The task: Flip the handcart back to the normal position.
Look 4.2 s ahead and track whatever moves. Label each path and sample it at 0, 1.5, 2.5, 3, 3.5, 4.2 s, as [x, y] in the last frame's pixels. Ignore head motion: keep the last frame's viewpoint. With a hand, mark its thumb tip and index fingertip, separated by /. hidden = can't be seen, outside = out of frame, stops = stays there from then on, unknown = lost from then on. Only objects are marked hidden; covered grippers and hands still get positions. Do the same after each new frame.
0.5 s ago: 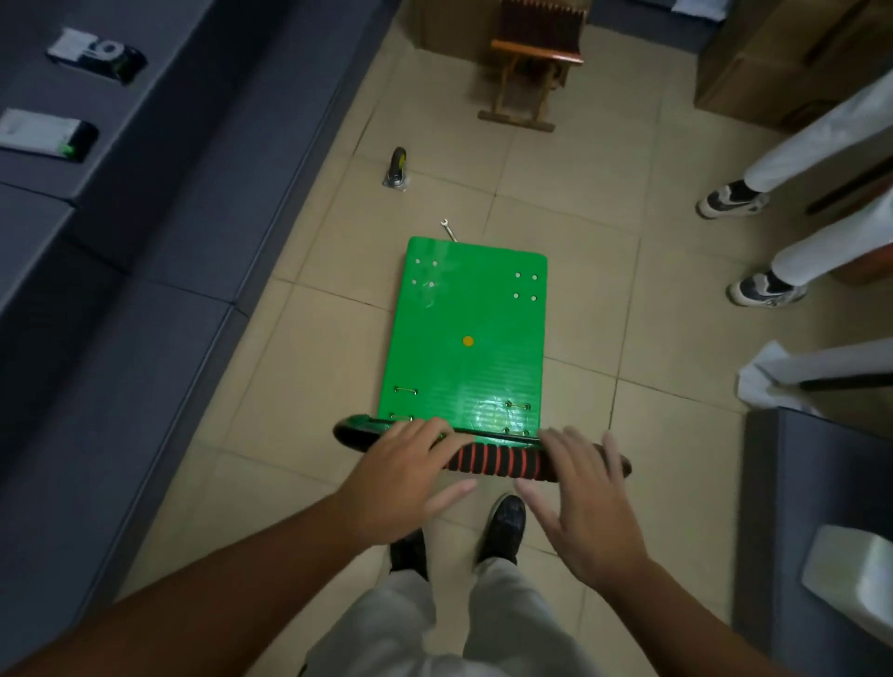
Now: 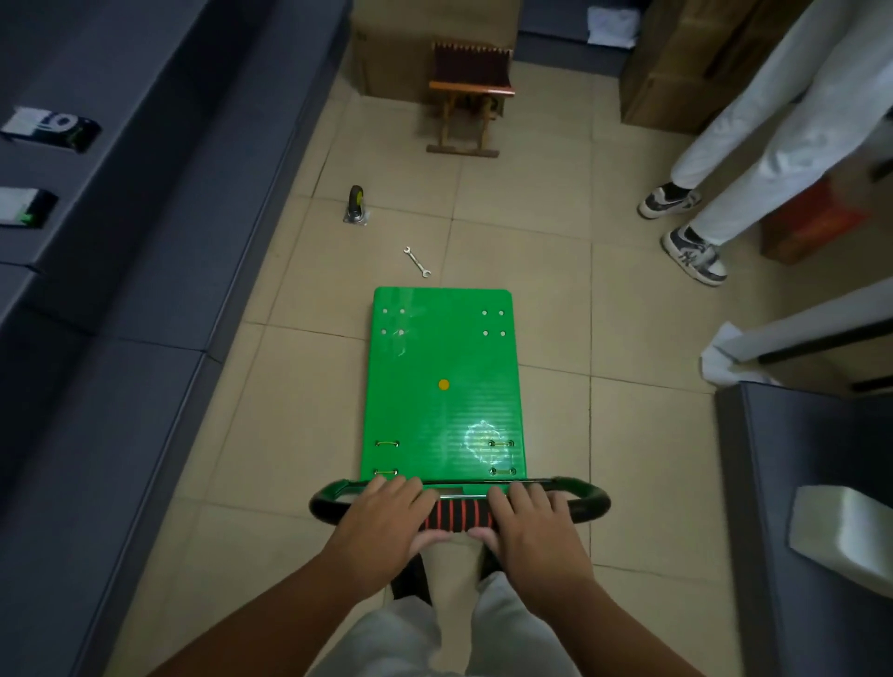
green platform handcart: [445, 392] [492, 248] [476, 147] [470, 171] [479, 248] [458, 404]
left hand: [448, 540]/[423, 516] [468, 321]/[450, 305] [465, 193]/[462, 188] [463, 226]/[457, 220] [456, 314]/[443, 296] [432, 498]/[420, 464]
right hand: [473, 523]/[498, 507] [488, 319]/[505, 315] [495, 199]/[509, 203] [492, 225]/[508, 233] [489, 315]/[503, 314] [470, 505]/[490, 485]

